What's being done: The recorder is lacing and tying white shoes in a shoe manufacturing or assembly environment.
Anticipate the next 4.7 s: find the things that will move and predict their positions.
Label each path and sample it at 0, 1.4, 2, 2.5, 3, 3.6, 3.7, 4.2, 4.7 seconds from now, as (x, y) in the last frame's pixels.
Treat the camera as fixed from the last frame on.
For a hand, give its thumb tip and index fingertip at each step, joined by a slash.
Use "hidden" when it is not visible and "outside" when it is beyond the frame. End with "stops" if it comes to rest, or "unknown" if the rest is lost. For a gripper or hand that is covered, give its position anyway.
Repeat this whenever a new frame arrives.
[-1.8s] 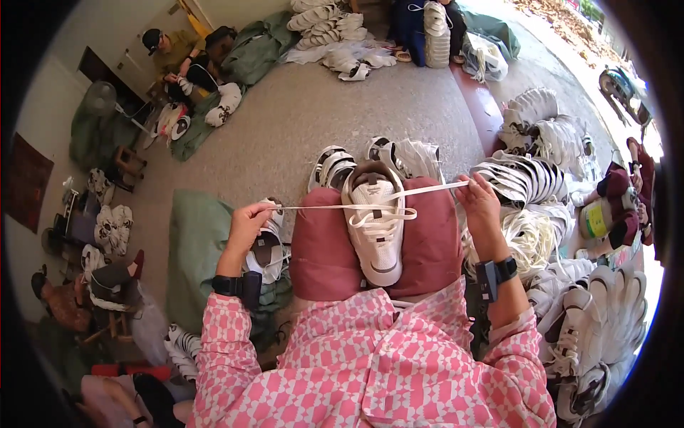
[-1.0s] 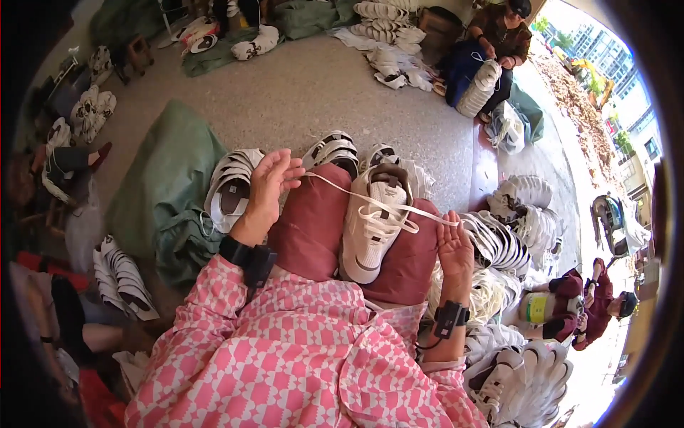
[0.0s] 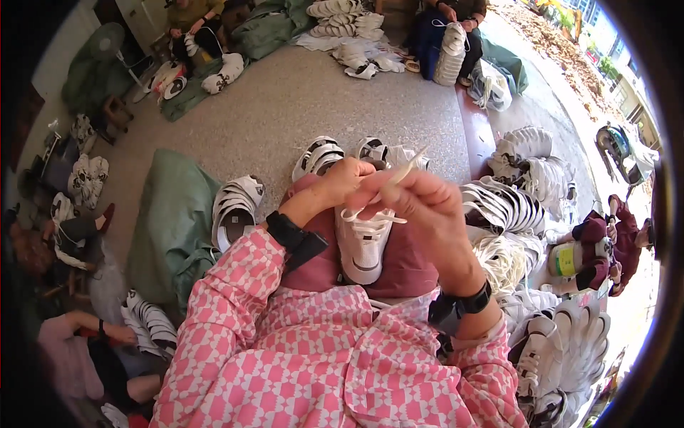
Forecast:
white shoelace: (370, 219) (367, 204) (369, 212) (368, 213) (369, 212) (371, 213) (369, 213) (367, 217) (379, 212)
left hand: (380, 182)/(380, 182) (255, 187)/(258, 188) (258, 164)/(263, 166) (336, 199)/(335, 200) (339, 202)/(334, 206) (346, 203)/(341, 200) (344, 203)/(340, 199) (350, 206)/(355, 184) (366, 212)/(357, 202)
right hand: (392, 192)/(370, 183) (457, 193)/(451, 187) (415, 202)/(409, 210) (409, 205)/(403, 212) (402, 203)/(401, 214) (404, 202)/(407, 206) (405, 199)/(404, 194) (364, 199)/(362, 195) (399, 181)/(400, 186)

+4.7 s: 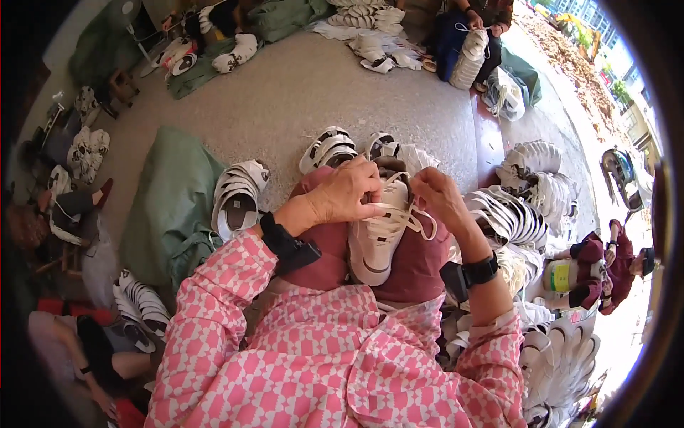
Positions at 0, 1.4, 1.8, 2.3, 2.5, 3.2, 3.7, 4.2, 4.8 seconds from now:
left hand: (379, 211)/(372, 200) (397, 199)/(398, 195) (389, 190)/(389, 188) (335, 190)/(349, 178) (353, 206)/(361, 195) (364, 211)/(364, 208) (359, 213)/(361, 209) (367, 215)/(368, 207) (364, 219)/(365, 206)
right hand: (415, 183)/(415, 188) (413, 208)/(413, 215) (430, 204)/(422, 215) (421, 213)/(420, 201) (414, 214)/(410, 205) (437, 209)/(430, 198) (399, 197)/(391, 187) (388, 193)/(388, 188) (424, 212)/(417, 204)

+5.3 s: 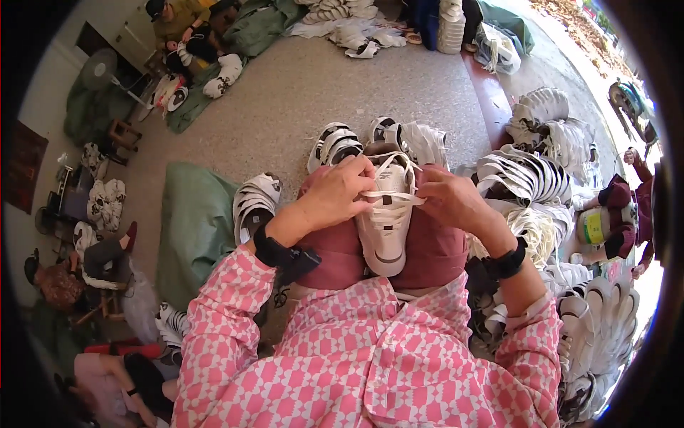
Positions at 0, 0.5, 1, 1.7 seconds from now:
left hand: (370, 208)/(368, 194) (368, 220)/(364, 206) (361, 226)/(362, 210) (355, 224)/(360, 210)
right hand: (425, 205)/(425, 200) (405, 215)/(417, 204) (405, 213)/(422, 200) (411, 215)/(416, 201)

